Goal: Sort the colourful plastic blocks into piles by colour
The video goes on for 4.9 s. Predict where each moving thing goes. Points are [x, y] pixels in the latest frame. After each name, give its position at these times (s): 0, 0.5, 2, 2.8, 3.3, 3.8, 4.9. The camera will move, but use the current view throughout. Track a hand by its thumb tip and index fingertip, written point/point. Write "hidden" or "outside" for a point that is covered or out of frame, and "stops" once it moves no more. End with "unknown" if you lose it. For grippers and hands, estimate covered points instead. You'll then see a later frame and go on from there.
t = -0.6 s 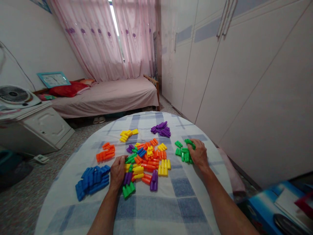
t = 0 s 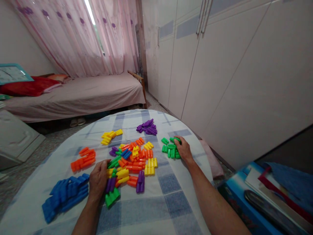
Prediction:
purple block: [113, 151] [113, 151] [121, 151] [126, 151] [138, 156] [131, 150] [157, 134]
small green peg block: hidden hidden [125, 149] [131, 147] [143, 155] [167, 143] hidden
left hand: [106, 162]/[110, 161] [107, 161]/[111, 160] [120, 152]/[119, 150] [124, 148]/[124, 145] [137, 154]/[139, 151] [129, 149]/[130, 146] [116, 150]/[118, 149]
right hand: [176, 139]/[174, 137] [176, 140]/[173, 138] [175, 139]/[173, 139] [168, 142]/[166, 137] [147, 156]/[143, 153] [165, 145]/[164, 144] [159, 134]/[157, 133]

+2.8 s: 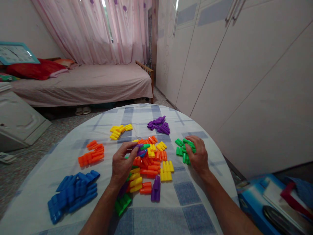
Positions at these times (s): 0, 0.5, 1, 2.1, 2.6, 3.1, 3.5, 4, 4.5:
purple block: [140, 151] [154, 159] [146, 151] [170, 134] stops
small green peg block: [145, 147] [159, 158] [183, 146] hidden hidden hidden hidden hidden hidden
blue block: [141, 154] [141, 154] [141, 154] [141, 154] [141, 154] [141, 155] [156, 150] [199, 144] [195, 148]
left hand: [138, 148]/[138, 144] [153, 157]/[154, 153] [144, 150]/[144, 146] [127, 148]/[128, 147] stops
right hand: [186, 146]/[184, 140] [163, 159]/[159, 155] [181, 148]/[179, 146] [173, 134]/[171, 132] [159, 148]/[154, 142] [144, 156]/[141, 155] [160, 151]/[156, 150] [204, 146]/[201, 141] [199, 149]/[195, 144]

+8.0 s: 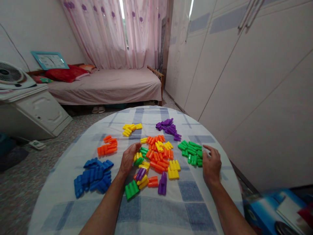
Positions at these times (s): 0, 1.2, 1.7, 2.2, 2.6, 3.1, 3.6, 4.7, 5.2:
green block: [144, 151] [145, 147] [197, 147] [188, 149] hidden hidden hidden hidden hidden
green two-peg block: [139, 161] [137, 165] [137, 165] [137, 165] [135, 164] [152, 151] [197, 147] [196, 145] hidden
purple two-peg block: [140, 174] [140, 174] [140, 174] [140, 174] [140, 174] [140, 174] [140, 174] [153, 161] [168, 147]
left hand: [136, 146]/[141, 145] [132, 144]/[138, 142] stops
right hand: [204, 152]/[202, 146] [146, 147]/[143, 144] [197, 146]/[195, 143] [183, 148]/[180, 145] [138, 166]/[133, 162] [156, 150]/[154, 149] [201, 145]/[198, 144] [155, 158]/[153, 157] [170, 142]/[168, 141]

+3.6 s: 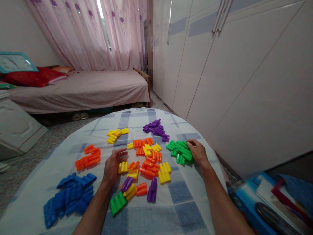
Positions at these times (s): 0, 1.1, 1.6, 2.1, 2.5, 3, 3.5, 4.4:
purple two-peg block: [127, 184] [140, 167] [156, 149] [156, 134] [158, 139] [158, 139] hidden hidden
long purple block: [152, 191] [152, 191] [152, 191] [152, 191] [152, 191] [156, 165] [157, 136] [158, 138]
right hand: [188, 143]/[186, 142] [142, 163]/[140, 163] [158, 144]/[156, 143] [157, 136]/[155, 134] [154, 191]/[149, 185] [157, 170]/[156, 163] [156, 134]/[157, 131] [160, 154]/[157, 148]

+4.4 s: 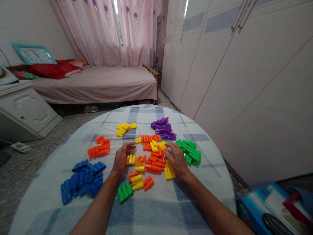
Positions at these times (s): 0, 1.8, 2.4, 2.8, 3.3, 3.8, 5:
orange block: [147, 146] [147, 146] [147, 146] [147, 146] [145, 147] [146, 145] [93, 154]
left hand: [126, 143]/[134, 144] [126, 143]/[135, 144] [126, 144]/[135, 144] [136, 146]/[137, 145] [144, 151]/[144, 144] [147, 149]/[147, 142] [100, 139]/[94, 137]
right hand: [166, 151]/[164, 146] [209, 220]/[194, 202] [162, 154]/[160, 147] [167, 150]/[163, 147] [166, 151]/[162, 148] [165, 152]/[161, 149] [164, 154]/[160, 150]

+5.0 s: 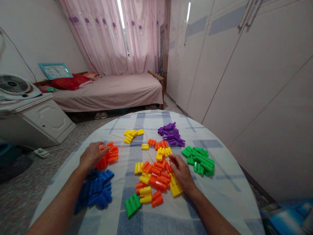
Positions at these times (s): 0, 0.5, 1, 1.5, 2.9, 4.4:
orange block: [152, 142] [153, 143] [135, 136] [103, 149] hidden hidden
orange block: [158, 146] [158, 146] [158, 146] [158, 146] [107, 151] hidden
orange block: [164, 144] [164, 144] [164, 144] [164, 144] [164, 144] [112, 147]
left hand: [109, 146]/[103, 144] [152, 146]/[153, 142] [133, 138]/[134, 135] [103, 150]/[100, 146] [109, 151]/[107, 147] [114, 148]/[113, 146]

